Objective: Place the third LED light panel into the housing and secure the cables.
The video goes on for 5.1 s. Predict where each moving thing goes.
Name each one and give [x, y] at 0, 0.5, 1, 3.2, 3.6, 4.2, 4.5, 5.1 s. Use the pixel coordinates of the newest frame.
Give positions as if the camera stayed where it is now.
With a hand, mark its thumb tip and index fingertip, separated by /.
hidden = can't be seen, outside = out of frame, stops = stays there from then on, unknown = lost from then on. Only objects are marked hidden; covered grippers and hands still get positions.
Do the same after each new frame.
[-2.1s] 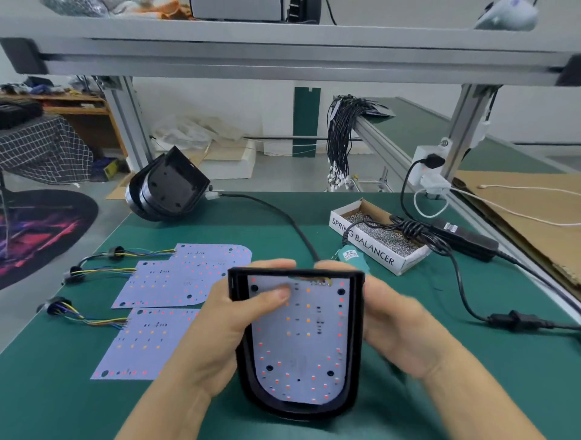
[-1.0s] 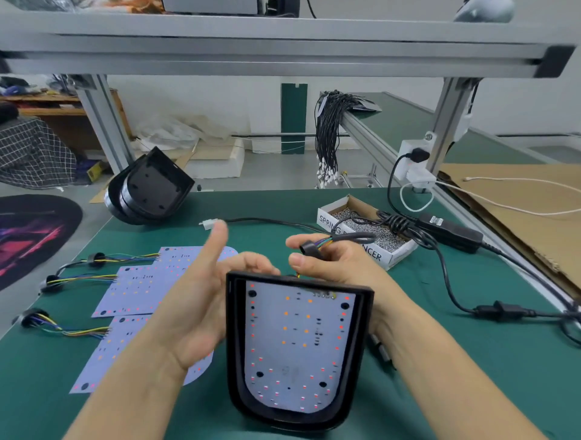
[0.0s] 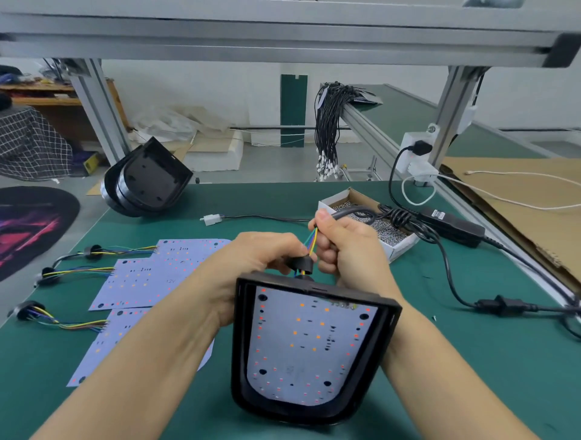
black housing with LED panel: [309, 347] [305, 331] [320, 346] [249, 330] [267, 333] [288, 331] [288, 342] [280, 311]
teal electric screwdriver: [339, 250] [339, 250] [339, 250] [339, 250] [339, 250] [339, 250] [339, 250] [364, 289]
left hand: [304, 263]/[311, 268] [284, 288]/[301, 261] [315, 340]/[302, 293] unknown
right hand: [315, 210]/[311, 229] [327, 196]/[317, 213] [314, 267]/[303, 277] [270, 252]/[271, 253] [276, 264]/[273, 265] [287, 275]/[270, 275] [275, 281]/[258, 278] [357, 303]/[379, 302]

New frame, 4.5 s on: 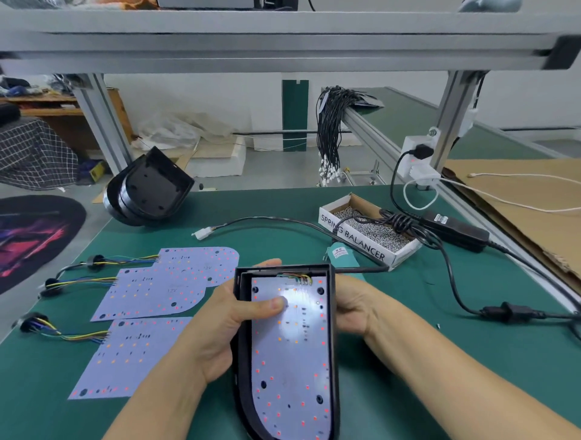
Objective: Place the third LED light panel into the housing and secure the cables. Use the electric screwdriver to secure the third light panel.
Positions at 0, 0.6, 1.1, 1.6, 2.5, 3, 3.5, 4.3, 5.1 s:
black housing with LED panel: [288, 354] [280, 321] [279, 321] [289, 318] [282, 302] stops
teal electric screwdriver: [345, 263] [364, 300] [485, 319] [578, 238] outside outside [569, 206] [486, 221] [484, 232]
small silver screw: hidden hidden hidden hidden hidden hidden [348, 258] [316, 295] [315, 287]
left hand: [289, 315]/[287, 270] [262, 290]/[255, 279] [264, 290]/[243, 277] [267, 277]/[243, 257] [382, 238]/[390, 244] [377, 228]/[387, 232] [363, 267]/[353, 266] [338, 344]/[331, 300] [319, 300]/[322, 288]
right hand: [275, 291]/[258, 288] [358, 311]/[381, 310] [470, 358]/[445, 332] [520, 243]/[538, 238] [560, 222]/outside [551, 214]/outside [554, 163]/[560, 193] [439, 181]/[476, 219] [430, 198]/[463, 228]

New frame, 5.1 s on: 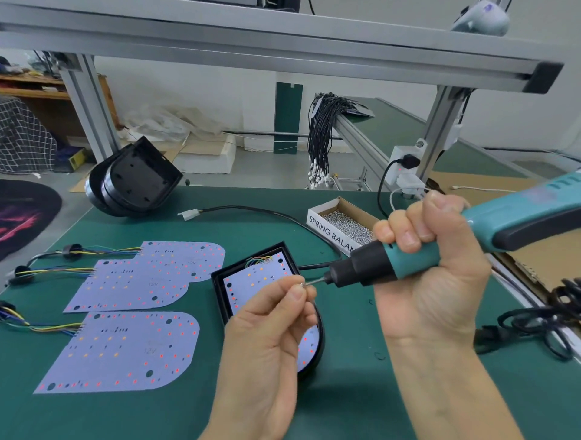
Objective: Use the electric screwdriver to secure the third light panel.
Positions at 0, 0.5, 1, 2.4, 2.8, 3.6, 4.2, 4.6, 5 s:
teal electric screwdriver: [468, 236] [457, 241] [456, 241] [447, 253] [445, 251] [441, 248] [444, 250] [479, 262] [545, 269]
small silver screw: [303, 284] [292, 278] [296, 286] [295, 285] [300, 292] [297, 299] hidden hidden hidden
left hand: [306, 296]/[310, 285] [281, 280]/[280, 270] [308, 295]/[304, 287] [302, 292]/[304, 279] [280, 308]/[263, 273] [301, 308]/[313, 304] [274, 321]/[294, 290] [264, 304]/[284, 273] [350, 233]/[375, 231]
right hand: [419, 202]/[448, 231] [421, 203]/[447, 232] [415, 205]/[443, 243] [401, 219]/[420, 248] [397, 222]/[418, 249] [391, 225]/[415, 249] [394, 227]/[418, 251] [427, 236]/[452, 260] [490, 243]/[512, 268]

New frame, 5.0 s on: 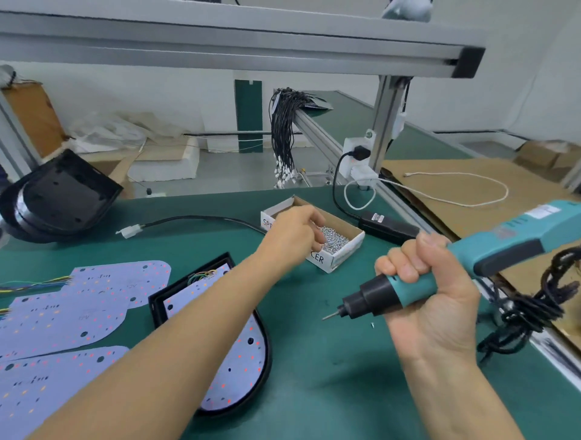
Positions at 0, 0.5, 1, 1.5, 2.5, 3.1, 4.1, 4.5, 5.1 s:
teal electric screwdriver: [468, 259] [510, 275] [525, 279] [515, 269] [546, 283] [435, 245] [340, 255] [341, 258] [352, 268]
small silver screw: hidden hidden hidden hidden hidden [258, 320] [195, 351] [206, 343] [215, 335]
left hand: [296, 235]/[322, 230] [357, 321]/[367, 317] [369, 309]/[372, 309] [350, 284]/[358, 283] [350, 302]/[350, 302] [262, 343]/[265, 328] [196, 370]/[210, 350] [203, 361]/[214, 348] [214, 351]/[225, 335]
right hand: [417, 238]/[440, 260] [469, 251]/[495, 274] [485, 254]/[513, 281] [466, 246]/[494, 271] [486, 262]/[518, 287] [381, 227]/[410, 250] [297, 232]/[323, 259] [292, 240]/[321, 262] [305, 248]/[329, 272]

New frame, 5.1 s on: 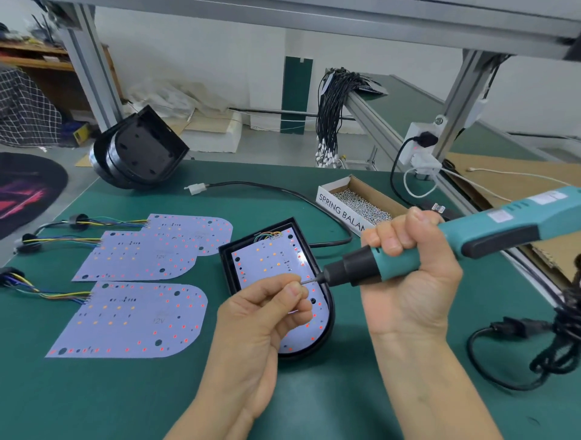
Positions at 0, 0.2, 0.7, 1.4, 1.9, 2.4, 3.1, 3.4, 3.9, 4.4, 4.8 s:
black housing with LED panel: [278, 285] [278, 285] [278, 285] [280, 289] [303, 288] [307, 292] [303, 294] [305, 304] [301, 312] [303, 304] [303, 304]
teal electric screwdriver: [454, 239] [458, 244] [462, 243] [460, 249] [502, 225] [461, 245] [410, 224] [459, 208] [434, 178] [567, 183] outside
small silver screw: [300, 283] [305, 282] [311, 289] [323, 306] [362, 299] [334, 325] [335, 321] hidden hidden hidden hidden
left hand: [302, 295]/[307, 285] [311, 299]/[311, 280] [265, 291]/[241, 268] [268, 287]/[232, 261] [296, 290]/[282, 267] [300, 306]/[299, 279] [298, 308]/[301, 281] [304, 321]/[299, 283] [290, 310]/[266, 258] [303, 249]/[280, 217] [375, 212]/[380, 216]
right hand: [402, 214]/[426, 239] [409, 216]/[432, 239] [407, 218]/[432, 242] [402, 234]/[429, 259] [451, 213]/[465, 231] [380, 266]/[405, 267] [378, 249]/[354, 253] [464, 203]/[416, 215] [402, 176]/[386, 194] outside/[529, 174] outside/[569, 187]

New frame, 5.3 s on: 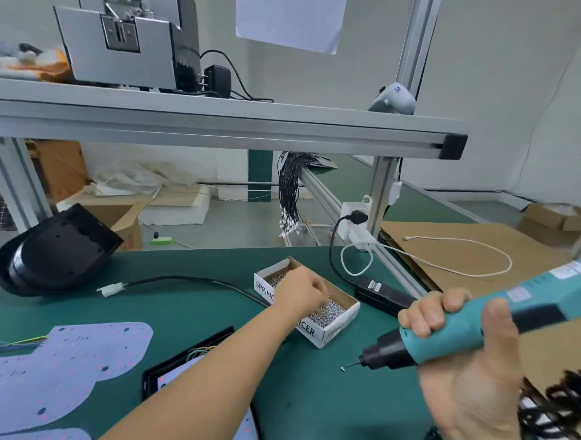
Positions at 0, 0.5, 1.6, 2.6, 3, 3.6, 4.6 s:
teal electric screwdriver: [481, 322] [375, 317] [286, 344] [203, 358] [212, 357] [209, 357] [278, 345]
small silver screw: hidden [203, 377] [154, 409] [145, 353] [157, 356] [158, 365] [152, 409]
left hand: [323, 299]/[331, 302] [209, 403]/[210, 397] [150, 438]/[147, 408] [148, 359]/[144, 334] [160, 362]/[153, 353] [161, 373]/[179, 356] [145, 437]/[167, 409]
right hand: [517, 315]/[457, 308] [369, 284]/[369, 305] [251, 307]/[279, 333] [152, 363]/[162, 382] [160, 356]/[157, 357] [154, 373]/[177, 386] [229, 317]/[273, 329]

